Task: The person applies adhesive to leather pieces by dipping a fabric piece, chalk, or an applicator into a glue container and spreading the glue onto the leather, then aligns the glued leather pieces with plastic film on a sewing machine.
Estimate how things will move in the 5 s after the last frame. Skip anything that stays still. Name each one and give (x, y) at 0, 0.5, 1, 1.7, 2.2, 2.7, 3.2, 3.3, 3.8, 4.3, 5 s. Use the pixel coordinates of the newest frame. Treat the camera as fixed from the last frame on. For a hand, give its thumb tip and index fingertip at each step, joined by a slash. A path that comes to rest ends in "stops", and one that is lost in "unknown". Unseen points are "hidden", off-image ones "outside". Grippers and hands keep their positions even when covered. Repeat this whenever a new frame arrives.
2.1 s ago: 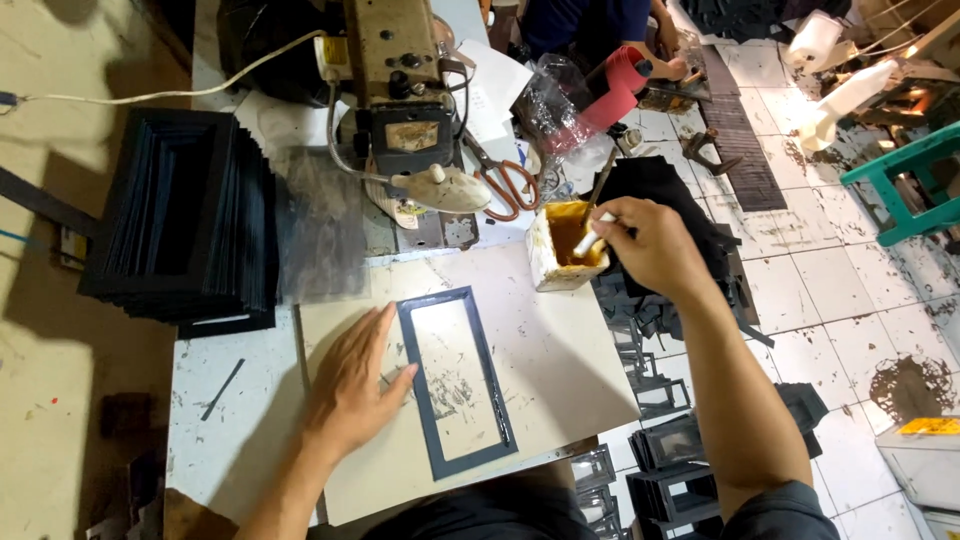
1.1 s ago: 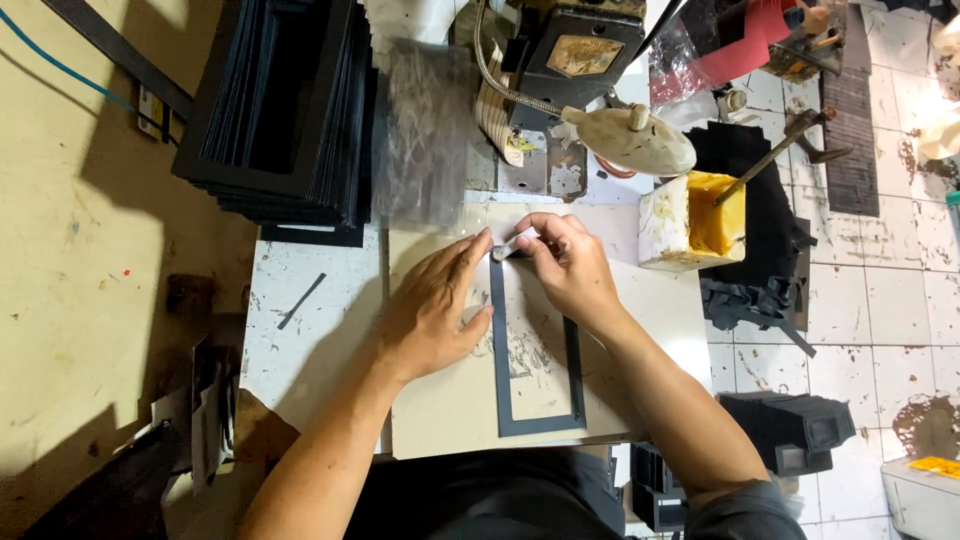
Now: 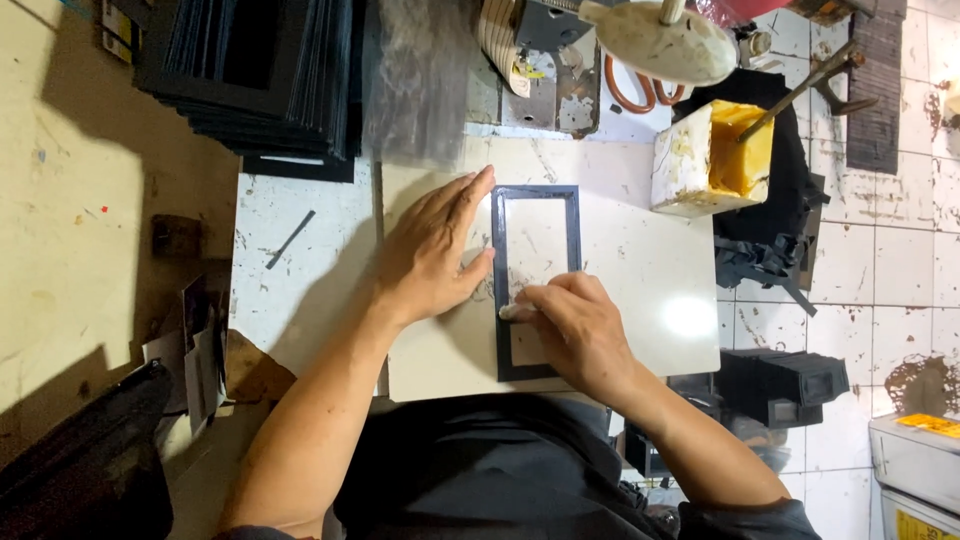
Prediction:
small white glue applicator: (518, 310) (527, 377) (746, 156) (718, 122) (666, 237) (494, 245) (493, 281) (492, 293) (523, 307) (644, 161) (631, 161)
black rectangular leather frame: (537, 282) (538, 283) (528, 272) (526, 274) (565, 289) (565, 288) (565, 281) (564, 280) (554, 288) (560, 300) (560, 300)
left hand: (490, 253)/(483, 170) (486, 251)/(487, 170) (550, 362)/(554, 318) (463, 332)/(423, 276) (475, 287)/(474, 215) (466, 274)/(469, 231) (468, 266)/(471, 243) (469, 269)/(472, 242) (462, 280)/(460, 244) (413, 298)/(418, 258) (397, 288)/(403, 256)
right hand: (528, 316)/(520, 301) (537, 378)/(528, 361) (761, 156)/(768, 136) (718, 114)/(718, 103) (677, 233)/(671, 213) (509, 247)/(506, 227) (511, 283)/(500, 268) (506, 298)/(501, 282) (521, 312)/(517, 299) (591, 207)/(594, 170) (555, 204)/(581, 166)

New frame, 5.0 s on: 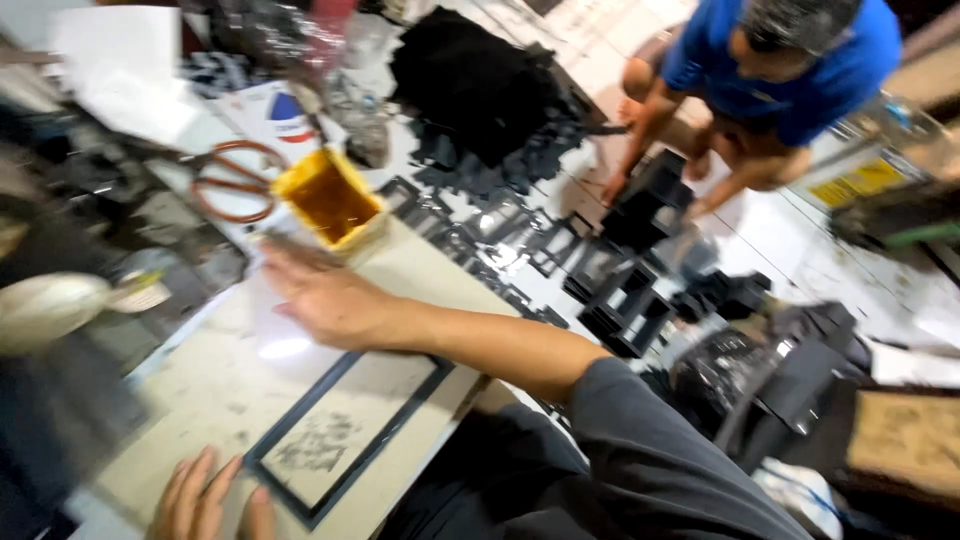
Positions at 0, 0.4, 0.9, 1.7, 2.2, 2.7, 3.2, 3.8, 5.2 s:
small white glue applicator: (267, 245) (201, 281) (180, 286) (43, 373) stops
clear plastic film sheet: hidden hidden hidden outside outside outside outside (335, 482) (361, 418)
left hand: (257, 491)/(234, 465) (257, 500)/(224, 476) (77, 427)/(24, 399) outside outside outside outside outside (296, 491)/(299, 499)
right hand: (282, 312)/(269, 264) (269, 324)/(240, 278) (263, 317)/(237, 269) (107, 459)/(62, 450) (57, 405)/(43, 410) (84, 411)/(31, 410) (25, 468)/outside (423, 371)/(424, 374) (422, 338)/(434, 334)

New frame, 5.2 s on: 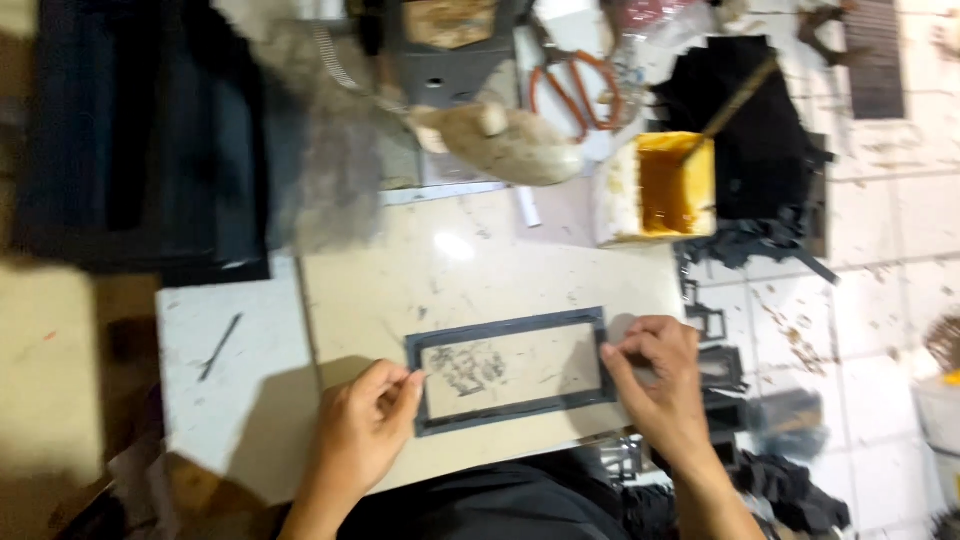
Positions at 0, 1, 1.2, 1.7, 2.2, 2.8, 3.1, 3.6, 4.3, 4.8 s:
left hand: (421, 385)/(416, 392) (420, 388)/(414, 397) (420, 387)/(411, 401) (419, 382)/(408, 399) (423, 380)/(408, 396) (420, 381)/(404, 400) (420, 384)/(401, 406) (390, 385)/(371, 394) (462, 460)/(445, 418) (424, 454)/(409, 420)
right hand: (607, 356)/(616, 359) (608, 358)/(612, 363) (608, 356)/(616, 358) (603, 352)/(615, 356) (608, 356)/(619, 364) (599, 357)/(610, 365) (596, 358)/(610, 365) (628, 337)/(639, 322) (461, 414)/(483, 334) (593, 383)/(650, 312)

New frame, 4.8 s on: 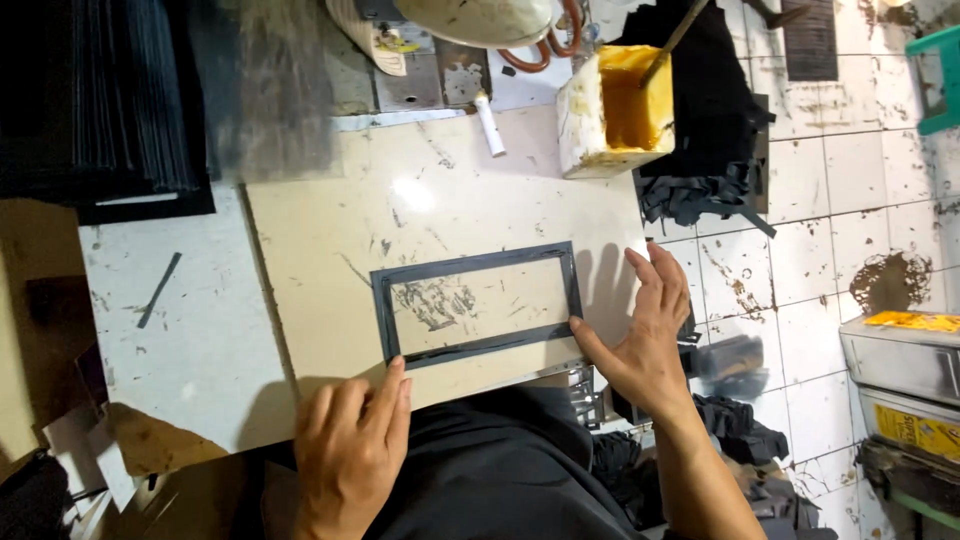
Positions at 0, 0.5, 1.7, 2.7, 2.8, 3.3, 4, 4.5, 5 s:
black rectangular leather frame: (477, 306) (477, 306) (477, 306) (477, 306) (477, 306) (477, 306) (477, 306) (499, 319) (533, 366)
clear plastic film sheet: (477, 306) (477, 306) (477, 306) (477, 306) (477, 306) (477, 306) (477, 306) (498, 316) (526, 363)
left hand: (416, 398)/(401, 365) (430, 393)/(412, 361) (433, 313)/(426, 274) (561, 330)/(551, 271) (565, 334)/(550, 269) (564, 332)/(546, 268) (401, 321)/(379, 271) (416, 325)/(389, 275) (433, 340)/(417, 307)
right hand: (578, 328)/(633, 256) (424, 354)/(426, 247) (515, 264)/(553, 186) (576, 275)/(619, 212) (575, 308)/(615, 242) (577, 326)/(608, 252) (545, 282)/(535, 194) (479, 332)/(459, 212) (578, 379)/(570, 286)

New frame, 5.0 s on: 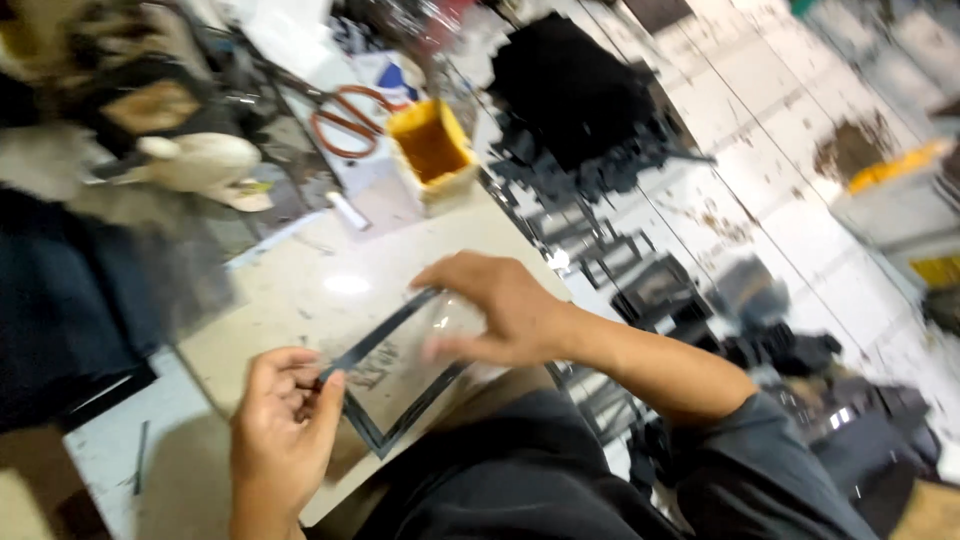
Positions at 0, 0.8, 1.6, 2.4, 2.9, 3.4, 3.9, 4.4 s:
small white glue applicator: (348, 212) (348, 212) (348, 212) (348, 212) (348, 212) (355, 144) (395, 181) (425, 99)
black rectangular leather frame: (402, 364) (695, 326) (634, 376) (593, 225) hidden hidden hidden hidden
black rectangular leather frame: outside outside outside outside outside outside outside (251, 447)
clear plastic film sheet: (402, 364) (695, 326) (634, 376) (593, 225) hidden hidden hidden hidden
left hand: (345, 380)/(319, 359) (455, 301)/(435, 270) (421, 295)/(418, 281) (429, 312)/(421, 294) (434, 315)/(431, 320) outside outside (124, 409)/(104, 381)
right hand: (431, 359)/(416, 284) (738, 343)/(740, 333) (647, 385)/(647, 381) (571, 250)/(576, 247) (568, 223)/(569, 211) (357, 174)/(361, 144) (411, 198)/(407, 196) (422, 111)/(415, 89)

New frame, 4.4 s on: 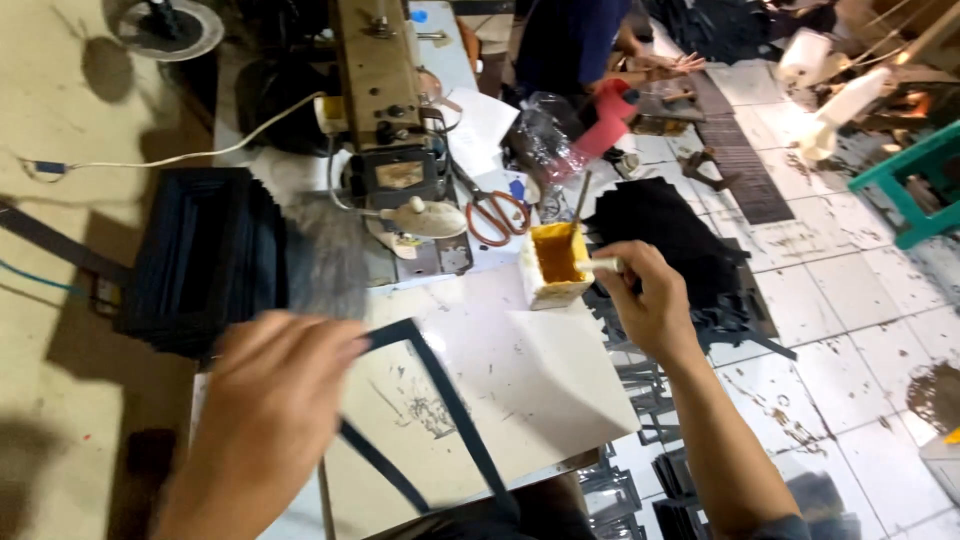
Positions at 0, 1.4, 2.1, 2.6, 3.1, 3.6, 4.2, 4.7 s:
small white glue applicator: (600, 266) (612, 278) (488, 307) (474, 308) (473, 324) (475, 369) (481, 444) (535, 424)
black rectangular leather frame: (413, 435) (482, 390) (486, 385) (482, 384) (480, 378) stops
left hand: (351, 361)/(353, 337) (436, 374)/(422, 313) (442, 368)/(432, 299) (441, 372)/(428, 299) (439, 365)/(427, 293) (439, 361)/(427, 293) (446, 365)/(428, 293) (439, 360)/(421, 290)
right hand: (598, 273)/(602, 258) (608, 265)/(604, 263) (489, 299)/(484, 291) (471, 299)/(469, 293) (470, 317)/(468, 306) (481, 365)/(469, 348) (485, 443)/(470, 422) (544, 425)/(533, 410)

